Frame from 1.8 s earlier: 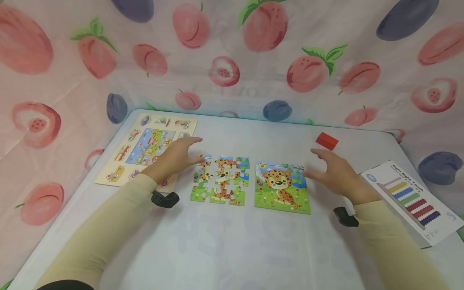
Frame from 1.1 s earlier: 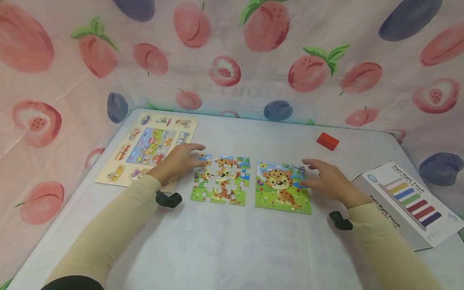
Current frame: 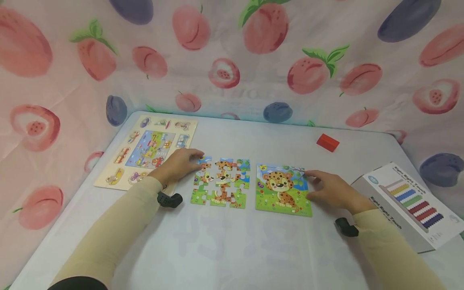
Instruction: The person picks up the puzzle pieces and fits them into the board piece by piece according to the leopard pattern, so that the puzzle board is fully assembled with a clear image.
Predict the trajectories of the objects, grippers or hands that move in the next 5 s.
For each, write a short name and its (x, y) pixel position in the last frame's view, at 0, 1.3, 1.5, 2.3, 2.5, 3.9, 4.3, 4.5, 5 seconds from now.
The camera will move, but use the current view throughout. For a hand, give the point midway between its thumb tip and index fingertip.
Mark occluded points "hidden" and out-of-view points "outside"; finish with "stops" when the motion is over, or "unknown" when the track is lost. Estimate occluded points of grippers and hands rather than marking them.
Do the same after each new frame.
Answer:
corner jigsaw piece with sky and leopard ear: (205, 163) (205, 163) (204, 163) (205, 163) (204, 161) (261, 170) stops
left hand: (205, 161) (204, 160) (204, 160) (205, 161) (204, 160) (260, 170) (263, 171) stops

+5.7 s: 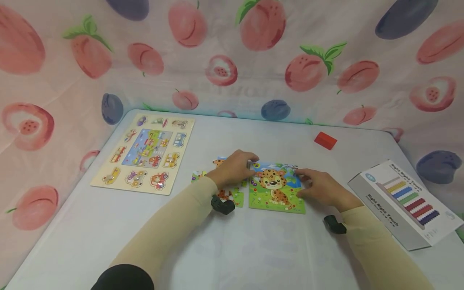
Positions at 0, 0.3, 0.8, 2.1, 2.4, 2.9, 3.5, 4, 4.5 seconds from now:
jigsaw piece with leopard forehead: (219, 162) (219, 162) (219, 162) (223, 163) (224, 163) (224, 159) (247, 164) (266, 169) (274, 171)
left hand: (259, 166) (253, 164) (237, 161) (224, 160) (223, 160) (224, 157) (245, 162) (263, 166) (270, 167)

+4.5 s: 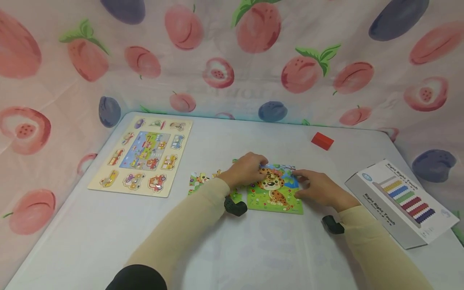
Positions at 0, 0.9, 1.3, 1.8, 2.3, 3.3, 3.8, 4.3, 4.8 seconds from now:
left hand: (268, 168) (272, 170) (272, 171) (272, 171) (272, 171) (252, 162) (239, 163) stops

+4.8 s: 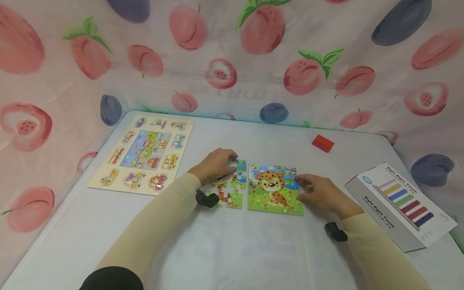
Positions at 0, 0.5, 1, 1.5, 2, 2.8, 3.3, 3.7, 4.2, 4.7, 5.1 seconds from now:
corner jigsaw piece with sky and trees: (240, 165) (239, 165) (239, 165) (243, 159) (264, 166) (285, 174) (289, 174) stops
left hand: (238, 163) (237, 163) (237, 163) (241, 156) (261, 163) (279, 170) (284, 173) stops

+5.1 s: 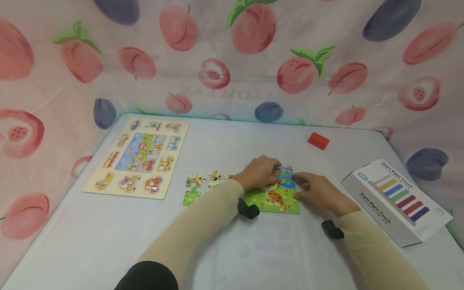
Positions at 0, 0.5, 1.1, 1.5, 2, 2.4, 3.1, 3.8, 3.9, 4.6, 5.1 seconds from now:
jigsaw piece with butterfly and leopard cheek: (196, 180) (196, 180) (196, 180) (196, 180) hidden hidden (196, 179) (196, 179) (196, 180) (197, 177) (213, 178)
left hand: (281, 172) (282, 171) (273, 168) (261, 167) (238, 163) (221, 165) (199, 176) (193, 178) (193, 178) (193, 176) (210, 176)

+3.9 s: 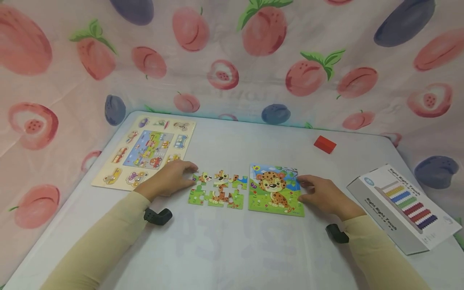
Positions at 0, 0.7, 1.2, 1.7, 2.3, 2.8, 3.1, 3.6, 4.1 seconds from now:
jigsaw piece with butterfly and leopard cheek: (202, 178) (203, 175) (219, 177) (243, 182) (259, 185) stops
left hand: (199, 177) (199, 175) (216, 175) (238, 180) (254, 185) (259, 185) stops

